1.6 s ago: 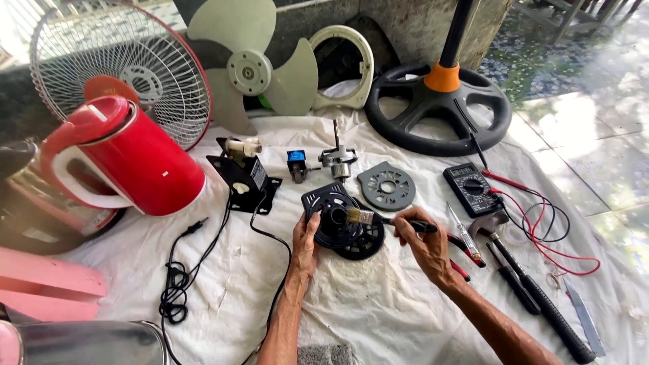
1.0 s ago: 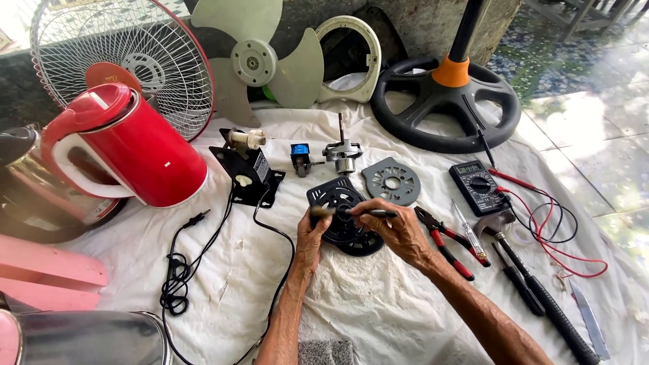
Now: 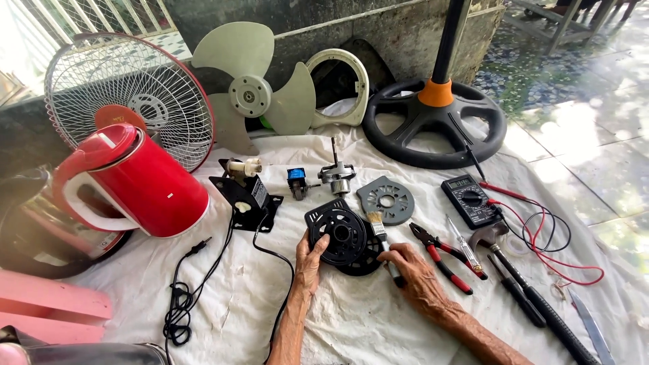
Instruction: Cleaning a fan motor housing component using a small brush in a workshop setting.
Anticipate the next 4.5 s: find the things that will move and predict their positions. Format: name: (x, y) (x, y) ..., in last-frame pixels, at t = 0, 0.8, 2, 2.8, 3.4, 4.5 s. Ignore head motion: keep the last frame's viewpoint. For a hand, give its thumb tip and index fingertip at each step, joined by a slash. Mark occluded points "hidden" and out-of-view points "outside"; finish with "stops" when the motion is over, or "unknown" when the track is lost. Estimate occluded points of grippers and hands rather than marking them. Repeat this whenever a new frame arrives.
small black-handled paintbrush: (385, 246) (384, 248) (382, 250) (382, 250) (383, 249) (378, 234)
right hand: (393, 270)/(382, 257) (405, 271)/(378, 259) (399, 267)/(376, 262) (400, 268)/(376, 262) (393, 274)/(377, 258) (384, 244)/(375, 238)

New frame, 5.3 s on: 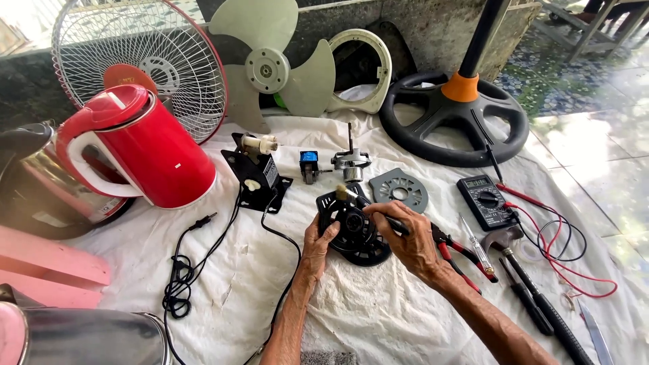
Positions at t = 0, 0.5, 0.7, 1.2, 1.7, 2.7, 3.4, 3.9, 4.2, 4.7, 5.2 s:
small black-handled paintbrush: (370, 208) (389, 212) (403, 246) (400, 249) (393, 271) stops
right hand: (378, 212)/(365, 207) (394, 218)/(385, 214) (413, 250)/(402, 247) (416, 252)/(401, 253) (412, 257)/(398, 272) stops

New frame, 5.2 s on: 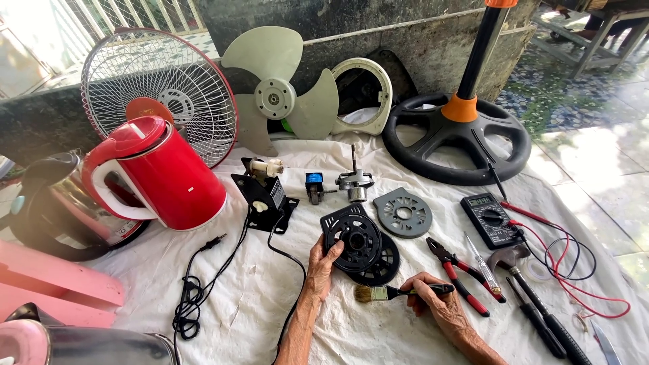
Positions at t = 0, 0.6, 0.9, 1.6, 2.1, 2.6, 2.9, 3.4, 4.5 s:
left hand: (342, 243)/(342, 228) (337, 242)/(334, 230) (335, 241)/(334, 229) (327, 237)/(336, 227) (328, 236)/(332, 225) (331, 239)/(336, 224) (330, 235)/(345, 224) (326, 237)/(338, 226) (322, 235)/(335, 220)
right hand: (416, 278)/(402, 292) (415, 279)/(402, 291) (415, 279)/(402, 291) (414, 278)/(401, 291) (414, 278)/(401, 290) (414, 278)/(402, 291) (414, 278)/(402, 289) (429, 277)/(414, 282) (409, 280)/(394, 292)

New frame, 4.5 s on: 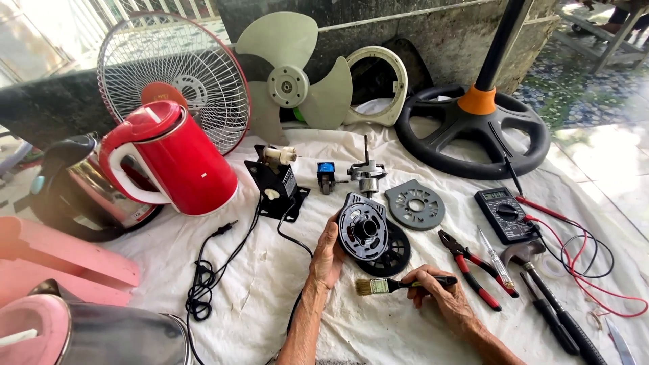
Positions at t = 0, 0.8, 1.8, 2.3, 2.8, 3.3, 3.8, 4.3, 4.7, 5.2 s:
small black-handled paintbrush: (401, 284) (398, 287) (397, 287) (398, 287) (398, 286) (428, 247) (419, 256) (412, 250) (414, 254) (387, 300)
left hand: (334, 223)/(347, 209) (335, 224)/(346, 211) (340, 224)/(349, 214) (343, 225)/(350, 216) (347, 229)/(350, 215) (345, 230)/(351, 219) (342, 229)/(338, 217) (352, 235)/(348, 220) (340, 229)/(332, 216) (339, 228)/(333, 215)
right hand: (420, 271)/(404, 283) (414, 276)/(400, 287) (412, 275)/(399, 286) (413, 276)/(399, 287) (413, 276)/(399, 285) (458, 248)/(437, 248) (441, 259)/(424, 258) (423, 278)/(418, 259) (427, 275)/(418, 265) (396, 314)/(384, 310)

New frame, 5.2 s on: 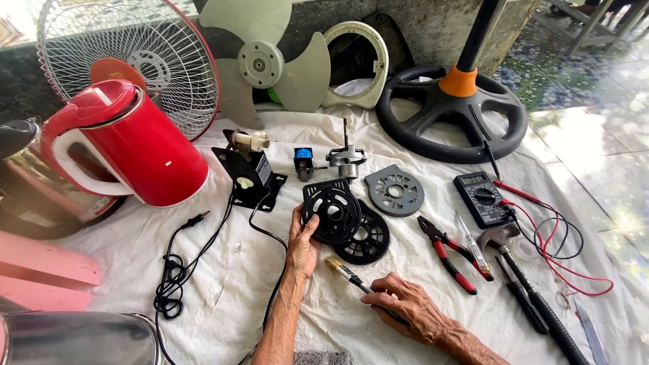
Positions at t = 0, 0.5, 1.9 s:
black plastic motor housing cover: (332, 211) (333, 210) (344, 225)
small black-handled paintbrush: (366, 290) (365, 289) (398, 244)
left hand: (318, 217)/(311, 203) (319, 218)/(313, 203) (328, 220)/(327, 208)
right hand: (375, 304)/(363, 300) (376, 309)/(362, 299) (407, 264)/(398, 249)

